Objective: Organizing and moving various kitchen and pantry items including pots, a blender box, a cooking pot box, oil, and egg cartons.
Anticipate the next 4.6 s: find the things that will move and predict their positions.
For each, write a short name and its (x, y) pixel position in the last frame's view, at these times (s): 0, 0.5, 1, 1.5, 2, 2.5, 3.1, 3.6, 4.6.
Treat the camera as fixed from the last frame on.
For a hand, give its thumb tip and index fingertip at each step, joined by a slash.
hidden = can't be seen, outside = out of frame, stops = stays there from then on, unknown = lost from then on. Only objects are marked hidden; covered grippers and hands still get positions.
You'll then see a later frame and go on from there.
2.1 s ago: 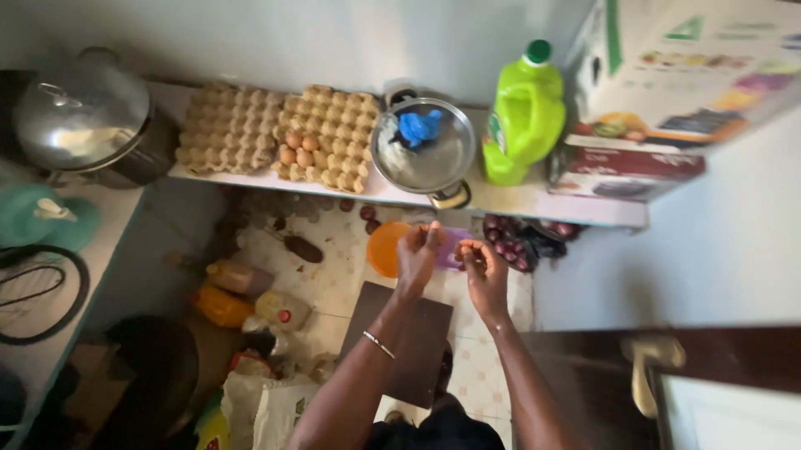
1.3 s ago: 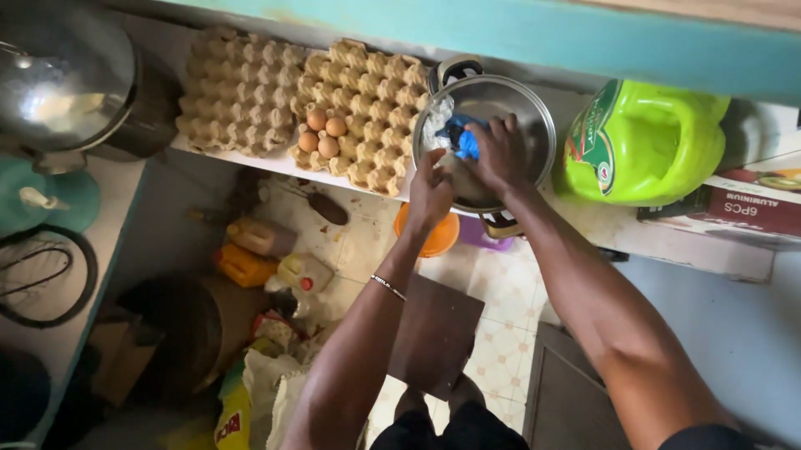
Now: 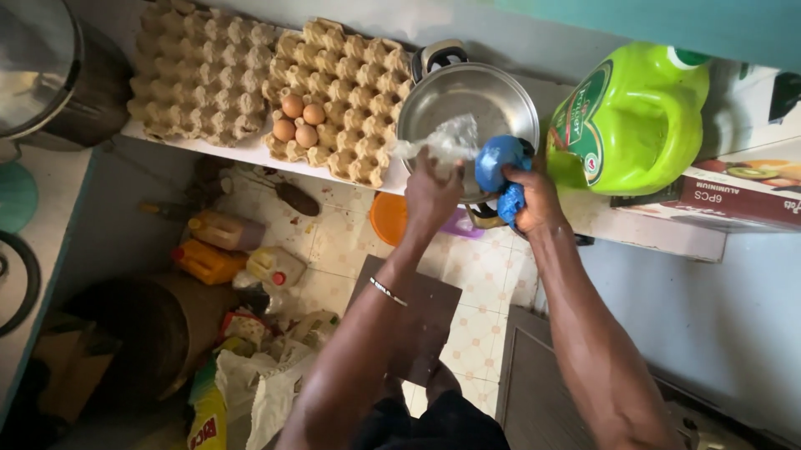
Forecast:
steel pot with two handles: (468, 130) (468, 130) (468, 130) (474, 136) (473, 134) (479, 169) (407, 292) (333, 425) outside
blue plastic bag bundle: (504, 172) (493, 174) outside stops
clear plastic bag: (441, 140) (441, 120) (441, 120) (441, 101) (441, 84) (430, 107) (303, 295) outside outside
left hand: (462, 164)/(428, 147) (470, 165)/(462, 159) (425, 140)/(422, 113) (429, 142)/(438, 123) (424, 117)/(419, 97) (416, 143)/(405, 126) (318, 321)/(300, 315) outside outside
right hand: (506, 168)/(505, 149) (485, 171)/(495, 145) (498, 183)/(524, 159) (496, 195)/(538, 173) (497, 190)/(498, 188) (512, 222)/(511, 220) (469, 311)/(481, 310) (380, 406)/(379, 393) outside

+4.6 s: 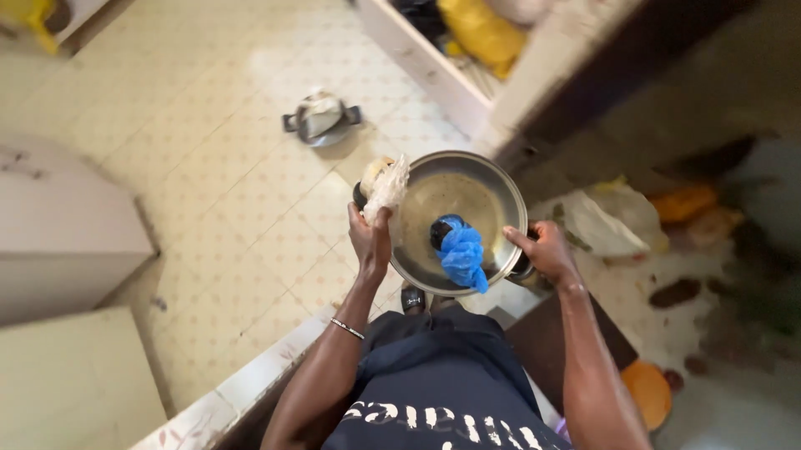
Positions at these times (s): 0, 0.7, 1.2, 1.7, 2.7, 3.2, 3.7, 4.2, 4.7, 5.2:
steel pot with two handles: (456, 222) (260, 133) (189, 86) (195, 92) (254, 134) (257, 136) (249, 139) (249, 139) (249, 139) hidden
clear plastic bag: (386, 186) (177, 150) (119, 109) (166, 108) (235, 145) (234, 142) (224, 139) (224, 139) hidden hidden
left hand: (386, 206)/(372, 200) (192, 164)/(184, 175) (134, 116)/(126, 133) (171, 117)/(157, 128) (242, 146)/(237, 159) (238, 144)/(241, 156) (208, 98)/(198, 103) outside (324, 42)/(340, 35) (470, 268)/(488, 270)
right hand: (505, 231)/(508, 240) (287, 99)/(297, 105) (198, 45)/(221, 56) (195, 53)/(214, 61) (251, 110)/(261, 111) (260, 113)/(265, 114) (225, 87)/(224, 83) outside (333, 62)/(354, 51) (466, 303)/(488, 306)

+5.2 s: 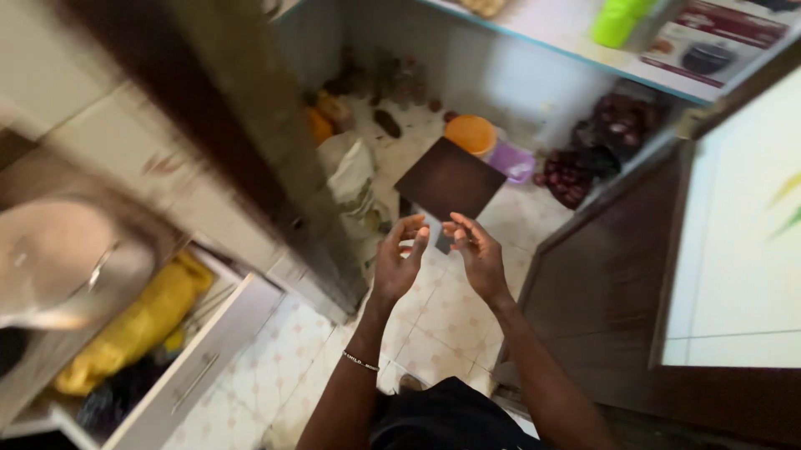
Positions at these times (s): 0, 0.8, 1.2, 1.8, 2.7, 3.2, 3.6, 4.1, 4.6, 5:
steel pot lid with black knob: hidden hidden hidden hidden hidden outside outside (612, 15) (563, 70) (551, 162)
black plastic bag: hidden hidden hidden hidden hidden outside outside (690, 44) (632, 72) (625, 144)
left hand: (424, 231)/(421, 218) (579, 51)/(582, 56) outside outside outside outside outside outside (510, 40)/(520, 57) (519, 123)/(509, 136)
right hand: (457, 229)/(453, 213) (590, 63)/(597, 52) (652, 6)/outside outside outside outside outside (610, 85)/(615, 84) (597, 101)/(588, 104) (627, 182)/(606, 170)

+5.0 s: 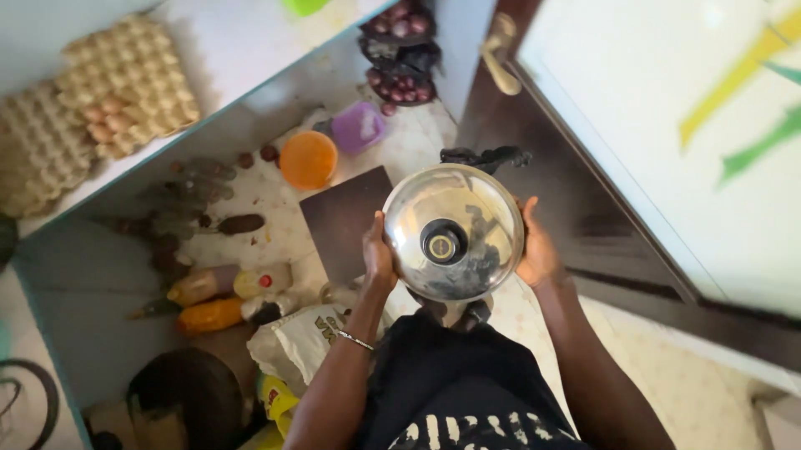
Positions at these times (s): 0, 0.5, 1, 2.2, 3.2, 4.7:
steel pot lid with black knob: (452, 233) (588, 308) (640, 425) outside outside outside
black plastic bag: (486, 157) (585, 235) (640, 381) outside outside hidden
left hand: (377, 215)/(386, 236) (541, 243)/(536, 273) (671, 354)/(639, 373) outside outside outside
right hand: (533, 199)/(501, 197) (673, 338)/(651, 326) outside outside outside outside

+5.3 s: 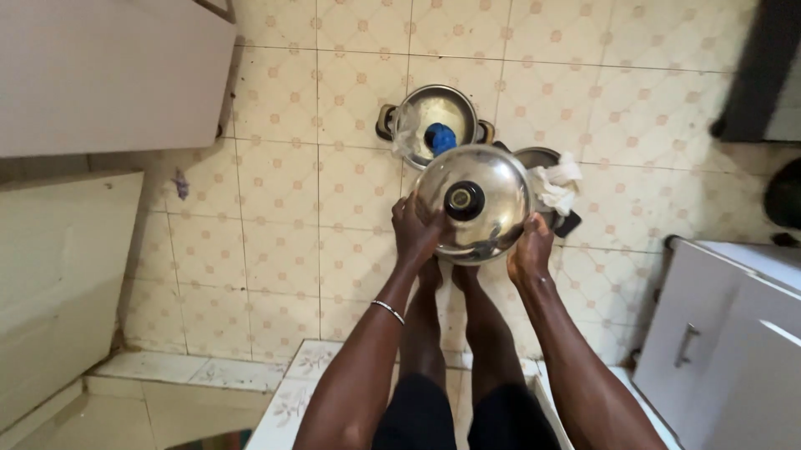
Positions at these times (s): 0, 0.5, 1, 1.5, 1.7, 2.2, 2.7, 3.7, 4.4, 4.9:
steel pot lid with black knob: (472, 204) (451, 109) (441, 117) (440, 123) (435, 116) (435, 116) (435, 116) hidden hidden hidden
left hand: (442, 210)/(413, 191) (436, 116)/(440, 127) (423, 143)/(412, 133) (413, 149)/(397, 137) (416, 141)/(406, 141) (485, 140)/(490, 123) unknown
right hand: (534, 215)/(522, 215) (445, 144)/(448, 141) (439, 160)/(432, 155) (438, 164)/(434, 158) (439, 171)/(438, 155) (524, 179)/(528, 159) outside outside outside outside

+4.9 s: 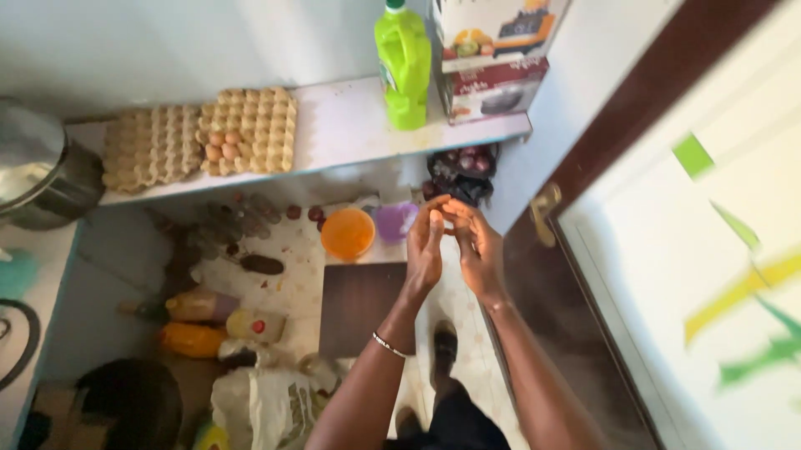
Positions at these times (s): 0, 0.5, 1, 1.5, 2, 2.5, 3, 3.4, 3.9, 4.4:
green cooking oil jug: (403, 65) (403, 65) (406, 68) (356, 73) (304, 88) (299, 101) stops
white blender box: (498, 31) (498, 31) (498, 31) (498, 31) (498, 31) (498, 31) outside outside (487, 28) (389, 227)
left hand: (438, 216)/(448, 200) (373, 89)/(377, 86) (382, 77)/(372, 64) (330, 87)/(325, 73) (295, 122)/(289, 114) (427, 84)/(422, 75) (459, 47)/(440, 22) (456, 43)/(440, 17) (380, 63)/(396, 52) (344, 328)/(352, 296)
right hand: (459, 220)/(449, 203) (437, 101)/(435, 90) (428, 95)/(427, 87) (378, 100)/(377, 82) (339, 116)/(339, 91) (473, 78)/(477, 67) (556, 27)/(577, 21) (566, 15)/(571, 11) (572, 69)/(560, 64) (482, 238)/(463, 226)

